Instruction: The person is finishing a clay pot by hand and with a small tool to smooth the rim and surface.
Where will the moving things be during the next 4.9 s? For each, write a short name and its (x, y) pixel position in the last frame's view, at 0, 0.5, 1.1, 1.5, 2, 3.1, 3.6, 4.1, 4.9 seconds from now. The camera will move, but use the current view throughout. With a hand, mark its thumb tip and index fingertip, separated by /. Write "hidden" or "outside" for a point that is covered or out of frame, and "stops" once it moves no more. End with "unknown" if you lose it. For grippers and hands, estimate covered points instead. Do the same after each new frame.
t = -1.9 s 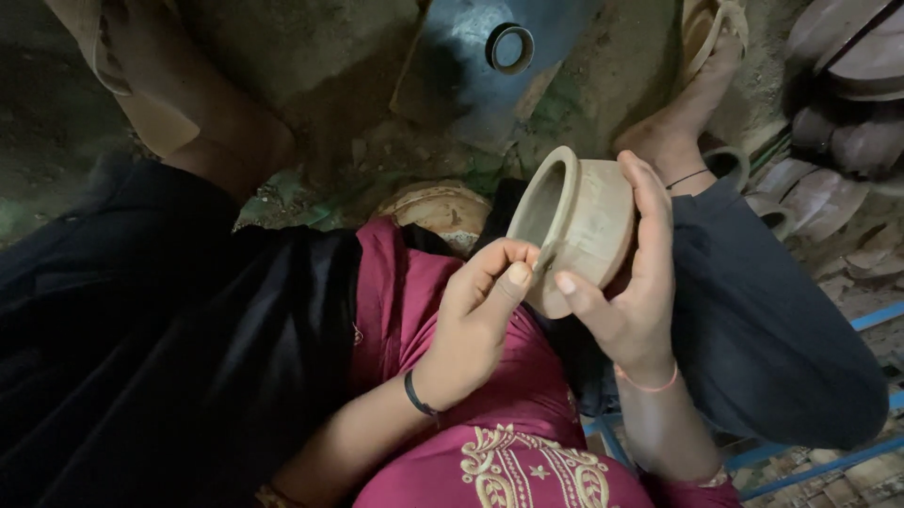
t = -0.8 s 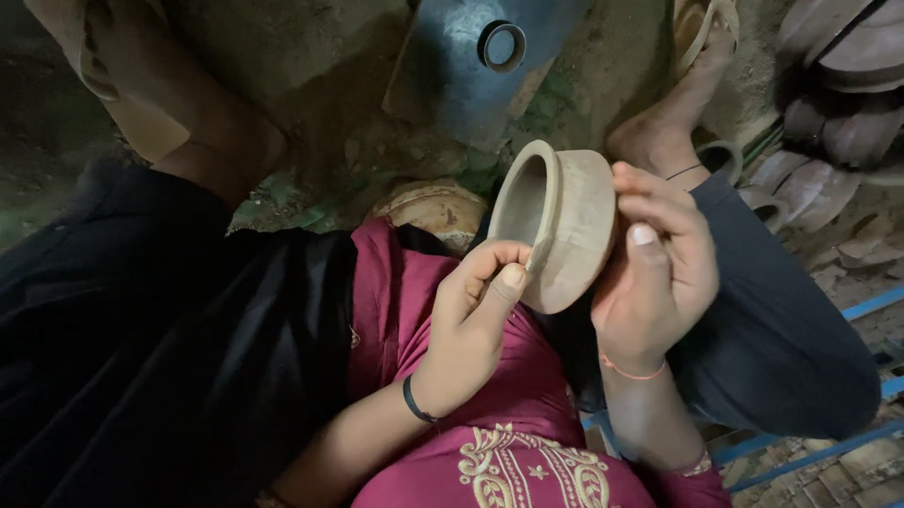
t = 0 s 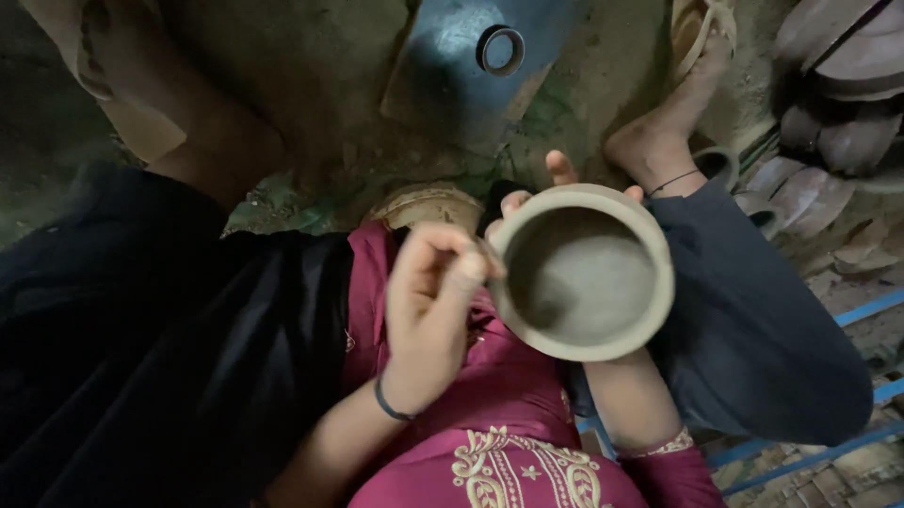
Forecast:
small beige clay pot: (582, 272) (614, 250) (454, 185) (452, 173) (452, 163) (273, 90) (306, 94) (322, 99) (382, 115)
left hand: (477, 259)/(479, 253) (566, 354)/(538, 280) (446, 192)/(454, 192) (457, 187)/(455, 168) (457, 185)/(454, 162) (263, 114)/(265, 87) (308, 125)/(304, 94) (322, 130)/(319, 102) (357, 137)/(368, 108)
right hand: (642, 188)/(553, 168) (605, 198)/(532, 175) (559, 140)/(556, 143) (584, 116)/(582, 116) (481, 102)/(478, 99) (502, 193)/(505, 192) (397, 150)/(386, 129) (415, 133)/(410, 121) (536, 146)/(542, 131)

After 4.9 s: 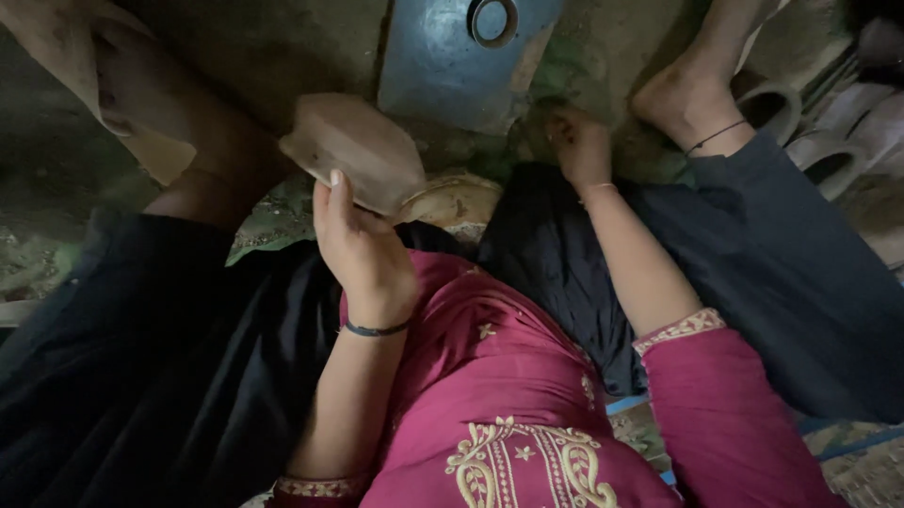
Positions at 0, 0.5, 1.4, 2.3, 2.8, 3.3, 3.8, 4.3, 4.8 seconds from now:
small beige clay pot: (355, 151) (389, 155) (384, 157) (383, 160) (379, 159) (388, 157) (346, 199) (328, 122) (283, 131)
cracked pinkish-brown clay pot: (40, 329) (40, 329) (40, 329) (40, 329) (40, 329) (40, 329) (40, 329) (60, 349) (101, 341)
left hand: (332, 178)/(342, 145) (343, 177)/(365, 149) (342, 178)/(361, 143) (343, 180)/(359, 150) (341, 177)/(359, 145) (360, 167)/(384, 151) (172, 492)/(105, 410) (38, 385)/(33, 390) (86, 348)/(90, 350)
right hand: (550, 129)/(555, 112) (557, 140)/(547, 124) (533, 121)/(533, 119) (580, 85)/(581, 74) (523, 75)/(518, 62) (486, 100)/(509, 104) (383, 250)/(382, 224) (367, 200)/(370, 168) (304, 221)/(310, 202)

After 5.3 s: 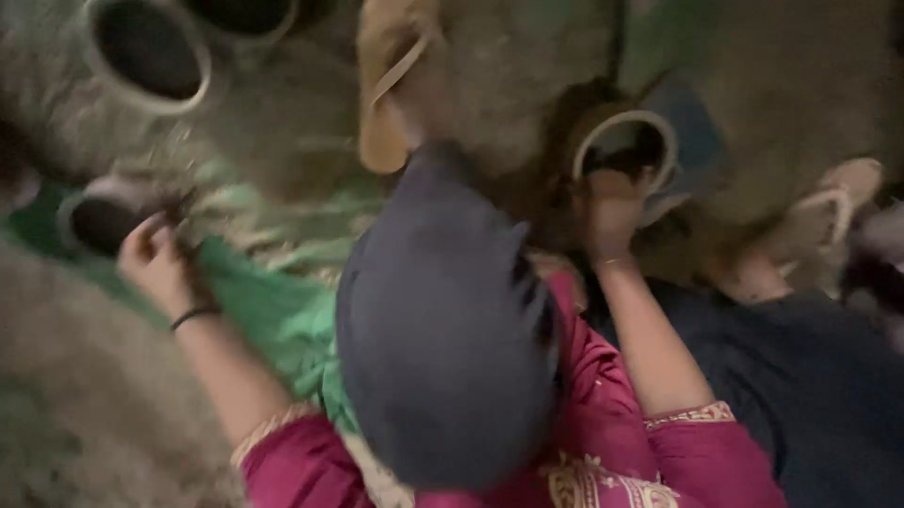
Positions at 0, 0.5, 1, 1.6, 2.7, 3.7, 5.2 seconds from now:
small beige clay pot: (621, 155) (636, 144) (641, 160) stops
cracked pinkish-brown clay pot: (116, 219) (118, 237) (298, 210) (407, 139) (402, 133) (375, 170) hidden
left hand: (163, 226)/(163, 218) (185, 242)/(138, 247) (224, 212)/(241, 201) (406, 167)/(360, 115) (313, 173)/(296, 145) (363, 144)/(348, 124) (844, 304)/(820, 223)
right hand: (575, 187)/(589, 191) (639, 180)/(637, 172) (567, 169)/(576, 156) (427, 169)/(439, 83) (415, 157)/(416, 80) (391, 145)/(419, 143) (718, 300)/(704, 306)

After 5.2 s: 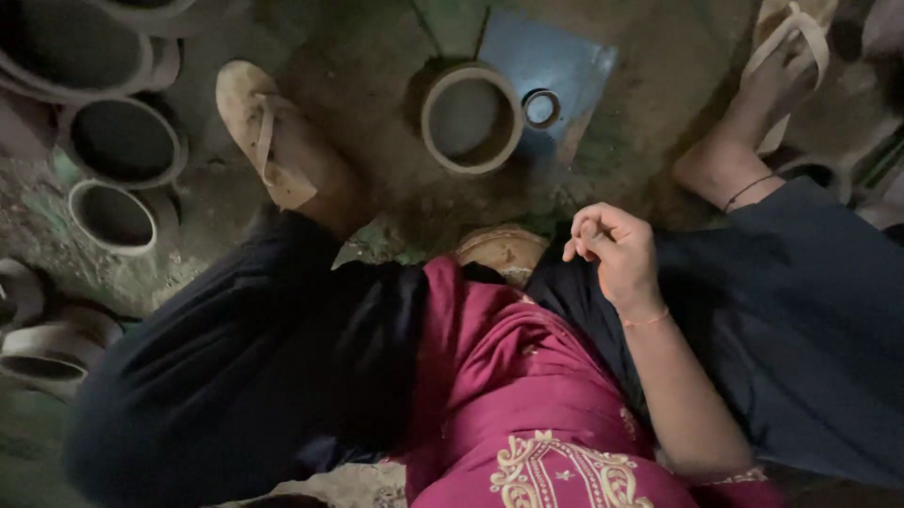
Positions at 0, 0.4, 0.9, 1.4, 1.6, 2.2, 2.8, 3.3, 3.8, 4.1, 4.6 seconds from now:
left hand: (43, 374)/(2, 302) (528, 193)/(526, 177) (503, 179)/(502, 171) (494, 177)/(492, 169) (492, 177)/(492, 171) (493, 178)/(493, 171) (501, 179)/(496, 171) (504, 176)/(491, 162) (504, 167)/(496, 157) (512, 156)/(506, 148) (538, 196)/(547, 194)
right hand: (582, 218)/(575, 230) (589, 176)/(585, 204) (520, 142)/(529, 171) (539, 128)/(513, 151) (528, 149)/(517, 154) (515, 144)/(512, 131) (511, 160)/(506, 154) (535, 125)/(511, 136) (525, 149)/(511, 136) (514, 156)/(514, 136) (548, 193)/(548, 177)

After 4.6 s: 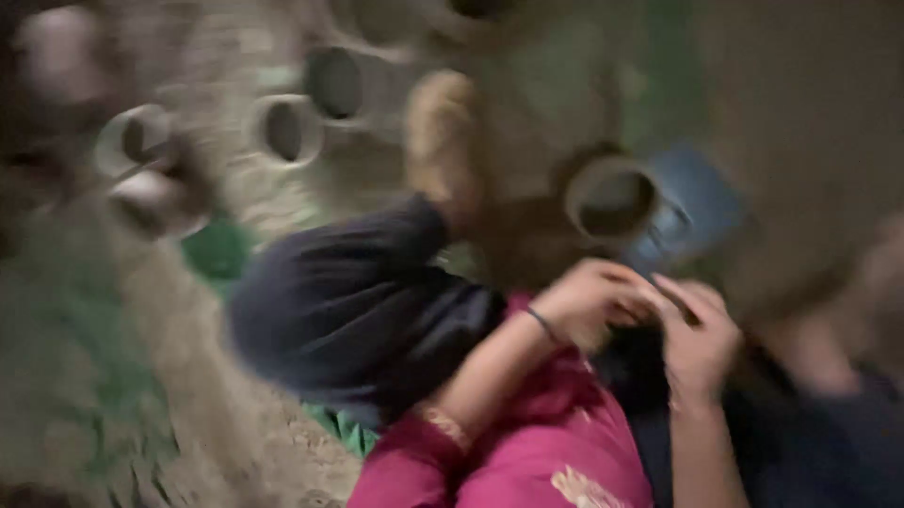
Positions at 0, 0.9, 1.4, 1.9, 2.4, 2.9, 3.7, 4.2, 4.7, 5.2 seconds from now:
small beige clay pot: (610, 198) (605, 193) (660, 273) (650, 287) (673, 320) (681, 310) (658, 388) (672, 348) (638, 340) (616, 322)
left hand: (641, 293)/(648, 295) (614, 199)/(612, 200) (636, 227)/(666, 248) (632, 233)/(651, 247) (675, 327)/(673, 297) (607, 310)/(614, 276) (608, 332)/(658, 319) (625, 335)/(656, 280) (627, 334)/(640, 278) (606, 315)/(611, 269)

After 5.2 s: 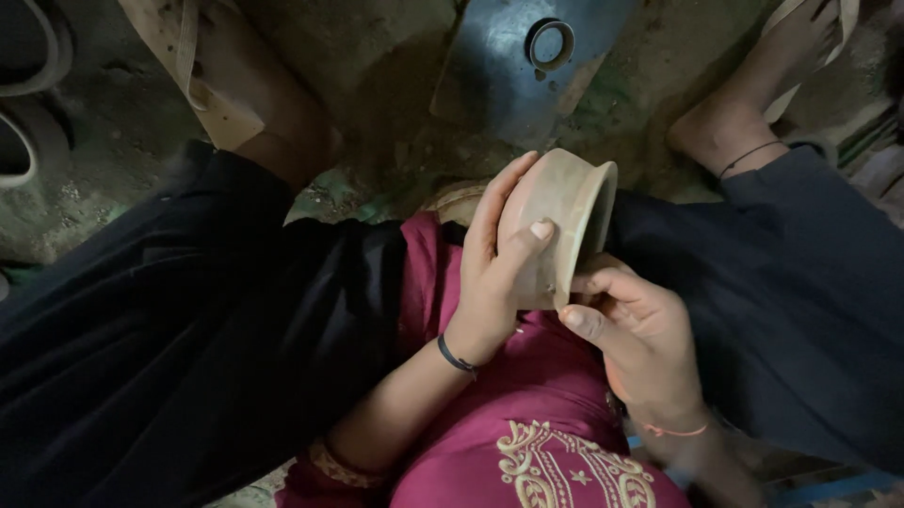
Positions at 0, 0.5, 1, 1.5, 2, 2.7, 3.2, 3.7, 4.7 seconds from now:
small beige clay pot: (557, 230) (560, 230) (564, 229) (565, 225) (566, 219) (580, 214) (587, 200) (549, 223) (554, 216)
left hand: (542, 229)/(534, 159) (534, 225)/(531, 162) (529, 230)/(531, 160) (536, 234)/(530, 160) (537, 236)/(511, 163) (551, 239)/(523, 161) (557, 254)/(495, 164) (567, 291)/(541, 284) (529, 235)/(550, 226)
right hand: (568, 318)/(557, 290) (561, 308)/(551, 291) (557, 317)/(549, 295) (550, 311)/(554, 300) (571, 278)/(583, 272) (575, 281)/(593, 266) (585, 264)/(613, 257) (598, 288)/(588, 257) (574, 260)/(607, 167)

